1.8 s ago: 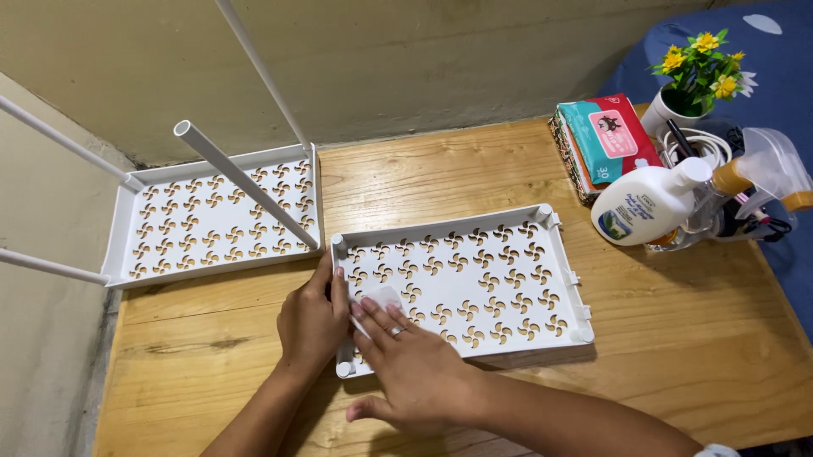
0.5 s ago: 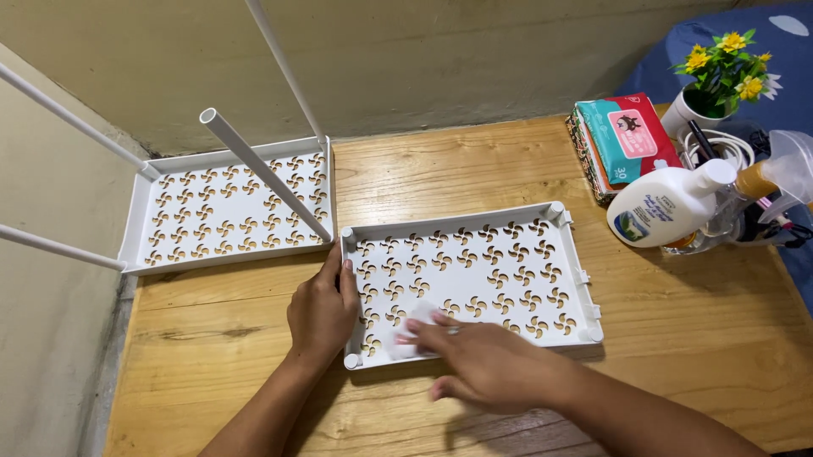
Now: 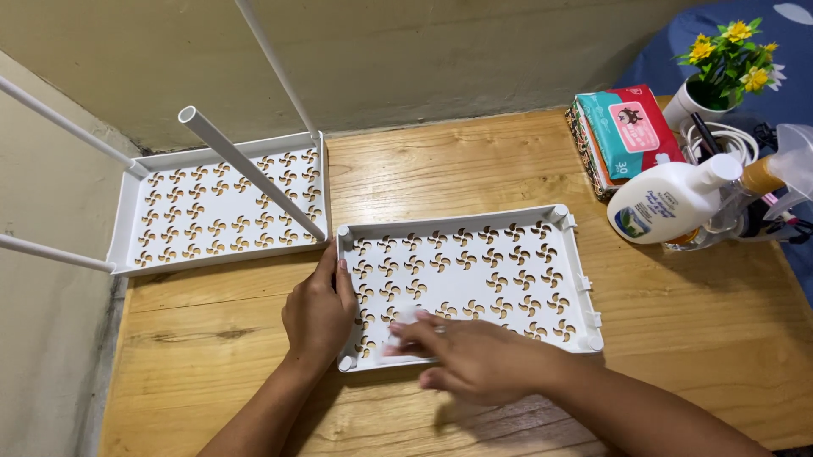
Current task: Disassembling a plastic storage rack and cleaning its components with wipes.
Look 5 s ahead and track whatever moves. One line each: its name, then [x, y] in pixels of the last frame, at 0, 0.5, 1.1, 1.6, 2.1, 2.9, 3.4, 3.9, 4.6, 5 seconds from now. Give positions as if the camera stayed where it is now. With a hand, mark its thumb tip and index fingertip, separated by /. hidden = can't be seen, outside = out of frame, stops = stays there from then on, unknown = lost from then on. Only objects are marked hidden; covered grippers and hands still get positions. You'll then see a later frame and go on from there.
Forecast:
white perforated plastic tray: [467, 287] [463, 281] [462, 282] [463, 281] [463, 280] [466, 289] [463, 285] [461, 279] [462, 272] [462, 259]
white wet wipe: [404, 333] [430, 326] [388, 325] [520, 289] [391, 290] [384, 289] [523, 239] [448, 283] [520, 242] [482, 260]
left hand: [342, 265]/[337, 242] [339, 267]/[336, 240] [340, 266]/[335, 239] [340, 268]/[334, 242] [342, 267]/[336, 240] [345, 269]/[339, 244] [338, 267]/[332, 242] [339, 268]/[331, 238] [412, 333]/[400, 283] [419, 342]/[420, 292]
right hand: [416, 381]/[395, 331] [449, 395]/[418, 346] [399, 398]/[375, 347] [489, 375]/[489, 285] [382, 382]/[374, 291] [366, 375]/[361, 290] [471, 289]/[498, 222] [424, 360]/[431, 273] [461, 287]/[499, 224] [440, 317]/[465, 244]

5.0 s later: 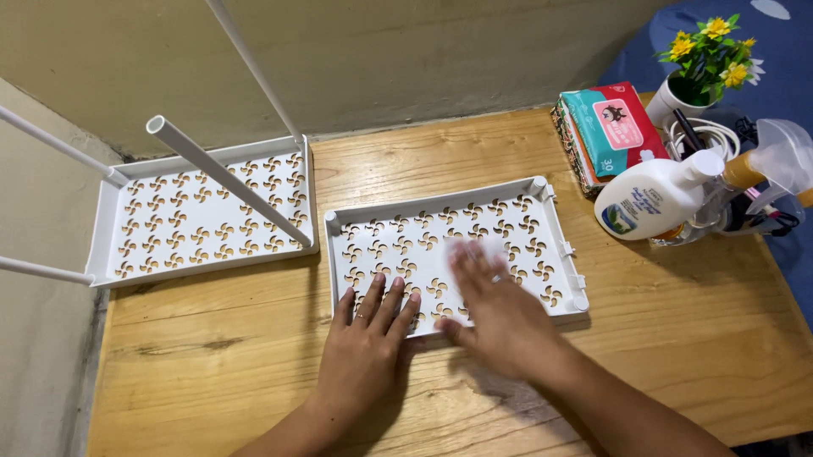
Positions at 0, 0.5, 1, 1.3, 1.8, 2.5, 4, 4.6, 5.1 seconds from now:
white wet wipe: [475, 260] [524, 227] [540, 277] [457, 288] [539, 267] [514, 265] [474, 245] [446, 261] [498, 216]
right hand: [435, 318]/[458, 245] [466, 278]/[508, 210] [472, 336]/[521, 263] [410, 373]/[445, 282] [470, 328]/[525, 256] [457, 325]/[492, 245] [428, 297]/[458, 228] [409, 314]/[438, 243] [446, 247]/[489, 193]

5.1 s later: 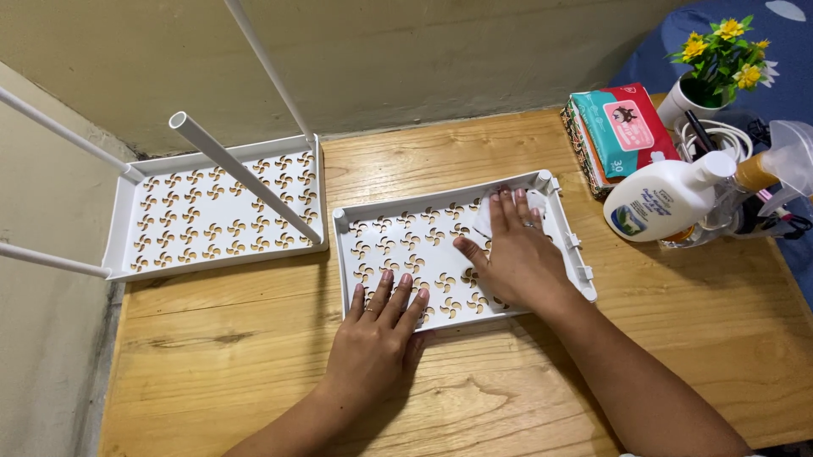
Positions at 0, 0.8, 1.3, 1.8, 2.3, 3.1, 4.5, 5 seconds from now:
white perforated plastic tray: [462, 254] [461, 253] [461, 252] [460, 255] [460, 253] [462, 253] [459, 275] [461, 278]
white wet wipe: [506, 215] [521, 213] [475, 246] [506, 227] [489, 242] [475, 252] [397, 308] [477, 242]
left hand: [423, 334]/[421, 290] [420, 336]/[422, 290] [422, 335]/[422, 290] [423, 334]/[421, 290] [422, 336]/[422, 290] [423, 337]/[422, 290] [344, 285]/[331, 247] [347, 288]/[333, 249]
right hand: [453, 244]/[497, 191] [466, 247]/[507, 190] [435, 297]/[461, 227] [447, 276]/[492, 211] [448, 292]/[475, 223] [442, 306]/[456, 236] [400, 319]/[389, 307] [474, 245]/[471, 238]

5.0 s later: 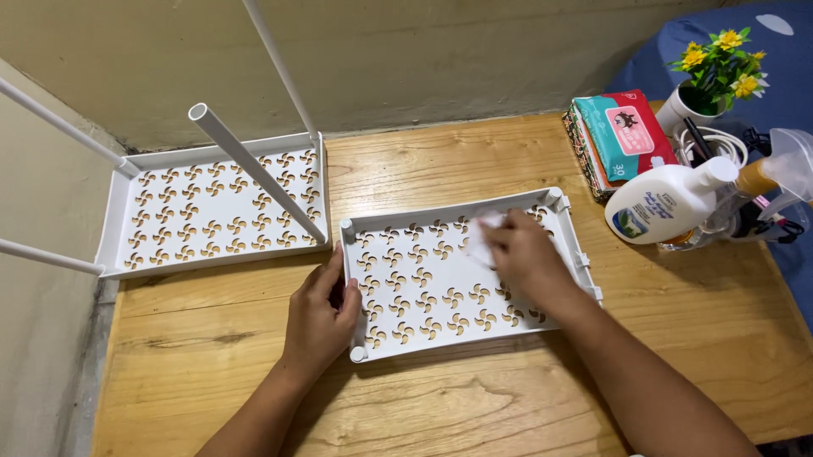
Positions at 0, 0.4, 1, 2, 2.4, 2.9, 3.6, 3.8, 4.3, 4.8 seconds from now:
white wet wipe: [483, 240] [427, 244] [465, 242] [397, 270] [391, 281] [387, 267] [386, 284] [382, 258] [388, 309] [402, 259]
right hand: [480, 243]/[477, 235] [427, 236]/[426, 243] [469, 240]/[462, 231] [381, 368]/[381, 283] [369, 362]/[372, 282] [364, 339]/[365, 270] [363, 361]/[365, 287] [356, 323]/[362, 253] [375, 402]/[374, 313] [384, 328]/[392, 253]

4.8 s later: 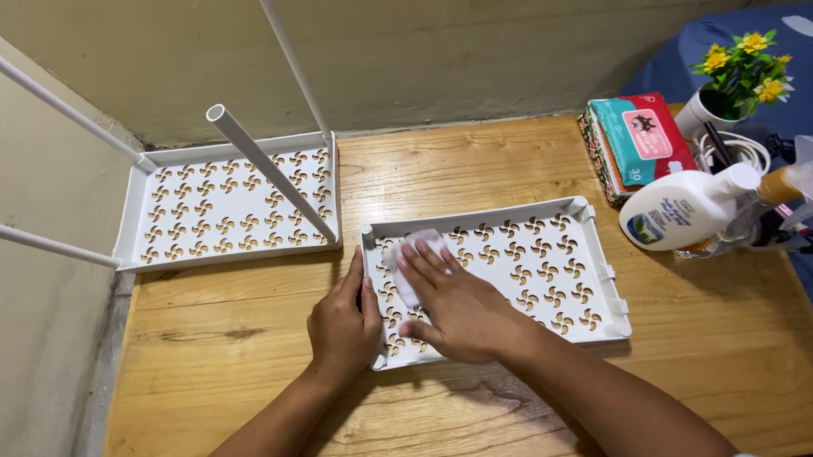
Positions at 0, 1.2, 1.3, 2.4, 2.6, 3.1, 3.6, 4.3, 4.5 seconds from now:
white wet wipe: [417, 261] [466, 316] [474, 306] [505, 235] [446, 263] [540, 240] [460, 309] [469, 259] [483, 291]
right hand: [398, 332]/[406, 256] [453, 395]/[449, 312] [459, 381]/[459, 301] [463, 288]/[490, 222] [430, 330]/[442, 253] [504, 289]/[522, 229] [457, 379]/[445, 303] [453, 320]/[467, 246] [450, 359]/[457, 281]

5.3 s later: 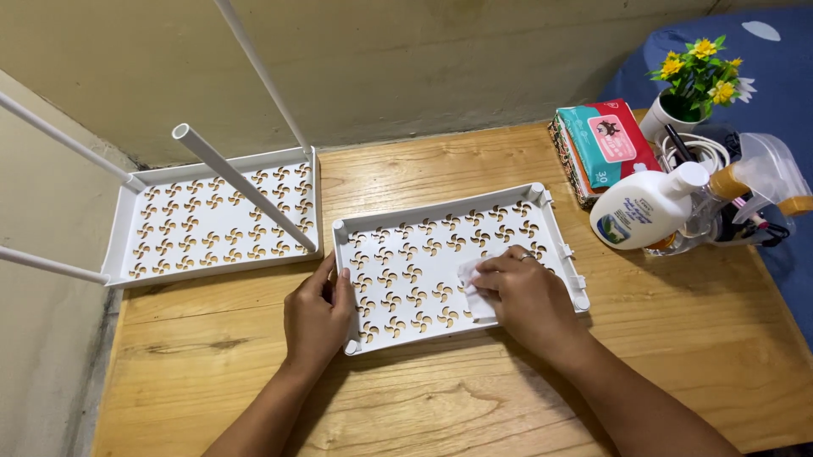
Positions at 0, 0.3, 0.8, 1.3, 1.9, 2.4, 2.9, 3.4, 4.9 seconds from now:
white wet wipe: [479, 287] [505, 287] [534, 313] [427, 341] [417, 344] [534, 327] [394, 349] [423, 342] [407, 346]
right hand: [483, 291]/[473, 280] [508, 277]/[503, 269] [541, 309]/[533, 293] [414, 349]/[429, 339] [415, 351]/[420, 340] [538, 332]/[532, 314] [390, 348]/[400, 342] [419, 345]/[426, 337] [404, 352]/[414, 343]

